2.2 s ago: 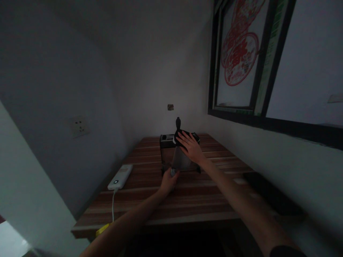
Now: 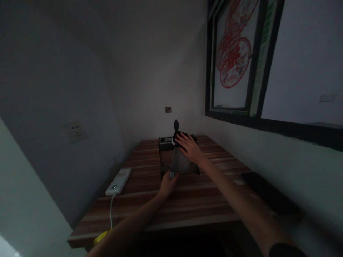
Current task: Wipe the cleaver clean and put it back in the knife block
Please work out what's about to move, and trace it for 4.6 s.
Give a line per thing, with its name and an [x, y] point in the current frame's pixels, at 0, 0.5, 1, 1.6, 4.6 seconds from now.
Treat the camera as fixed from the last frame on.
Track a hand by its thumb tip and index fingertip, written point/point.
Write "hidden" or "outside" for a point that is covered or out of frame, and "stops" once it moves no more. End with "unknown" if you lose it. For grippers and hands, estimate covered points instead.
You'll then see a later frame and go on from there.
black cleaning cloth: [181, 139] [181, 141] [178, 167] [177, 170] [179, 166]
right hand: [180, 149]/[175, 140] [180, 151]/[174, 142] [177, 179]/[171, 169] [176, 182]/[169, 173] [177, 178]/[171, 168]

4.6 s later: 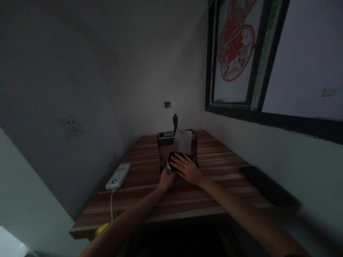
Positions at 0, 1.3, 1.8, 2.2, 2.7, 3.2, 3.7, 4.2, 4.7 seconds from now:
steel cleaver: [181, 149] [179, 152] [181, 144] [181, 146] [181, 149] [181, 143] [179, 153] [181, 146] [182, 140]
black cleaning cloth: [178, 161] [181, 133] [179, 154] [178, 163] [178, 158] [179, 154] [180, 137] [181, 133] [179, 150]
right hand: [176, 172]/[170, 163] [180, 143]/[175, 134] [179, 165]/[172, 156] [177, 173]/[170, 164] unknown

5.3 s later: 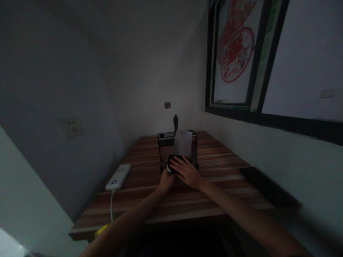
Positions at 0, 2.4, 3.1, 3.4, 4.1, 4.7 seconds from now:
black cleaning cloth: [177, 163] [177, 164] [176, 165] [179, 155] [181, 133] [202, 142]
left hand: [177, 174]/[177, 168] [177, 174]/[176, 172] [177, 171]/[175, 172] [178, 169]/[174, 175] stops
right hand: [176, 175]/[170, 166] [176, 175]/[169, 166] [176, 176]/[169, 167] [178, 165]/[171, 157] [180, 140]/[175, 133] [207, 140]/[206, 135]

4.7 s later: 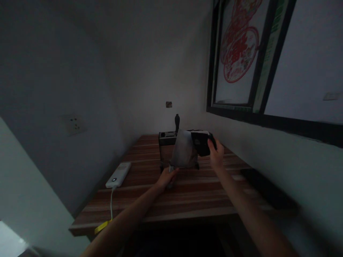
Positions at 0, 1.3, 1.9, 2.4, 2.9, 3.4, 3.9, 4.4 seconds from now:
steel cleaver: [181, 151] [181, 152] [193, 156] [190, 155] [185, 152] [180, 150] [177, 149] [176, 150]
black cleaning cloth: [203, 143] [195, 159] [197, 168] [194, 169] [190, 168] [188, 165] stops
left hand: [179, 169]/[173, 177] [179, 172]/[177, 170] [185, 179]/[184, 171] [185, 177]/[183, 175] [185, 176]/[180, 180] [183, 174]/[181, 175] stops
right hand: [208, 141]/[207, 136] [199, 154]/[197, 151] [198, 156]/[196, 153] [196, 157]/[194, 156] [191, 157]/[188, 156] [189, 158]/[186, 156] [188, 160]/[185, 156] [186, 162]/[185, 156]

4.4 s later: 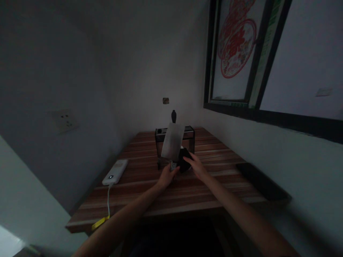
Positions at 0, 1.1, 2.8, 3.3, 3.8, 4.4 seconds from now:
steel cleaver: [173, 146] [174, 145] [173, 144] [175, 138] [171, 148] [172, 147]
black cleaning cloth: [184, 160] [193, 120] [167, 161] [170, 150] [174, 133] [175, 128]
left hand: [179, 167]/[177, 170] [179, 166]/[175, 171] [176, 163]/[175, 159] [178, 168]/[178, 165] [178, 167]/[175, 170] [178, 167]/[175, 171]
right hand: [183, 158]/[182, 152] [194, 123]/[193, 115] [168, 171]/[160, 164] [169, 160]/[162, 151] [173, 142]/[167, 133] [174, 137]/[169, 129]

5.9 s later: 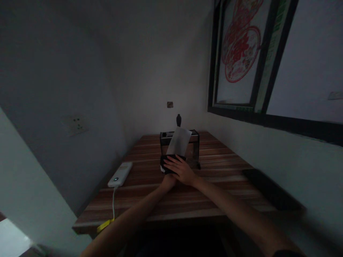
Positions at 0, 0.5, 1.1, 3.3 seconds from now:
black cleaning cloth: [170, 163] [174, 152] [180, 132] [174, 149]
left hand: [179, 175]/[182, 178] [181, 172]/[182, 170] [182, 172]/[179, 175] unknown
right hand: [170, 174]/[164, 166] [173, 161]/[167, 153] [178, 140]/[174, 132] [172, 160]/[167, 151]

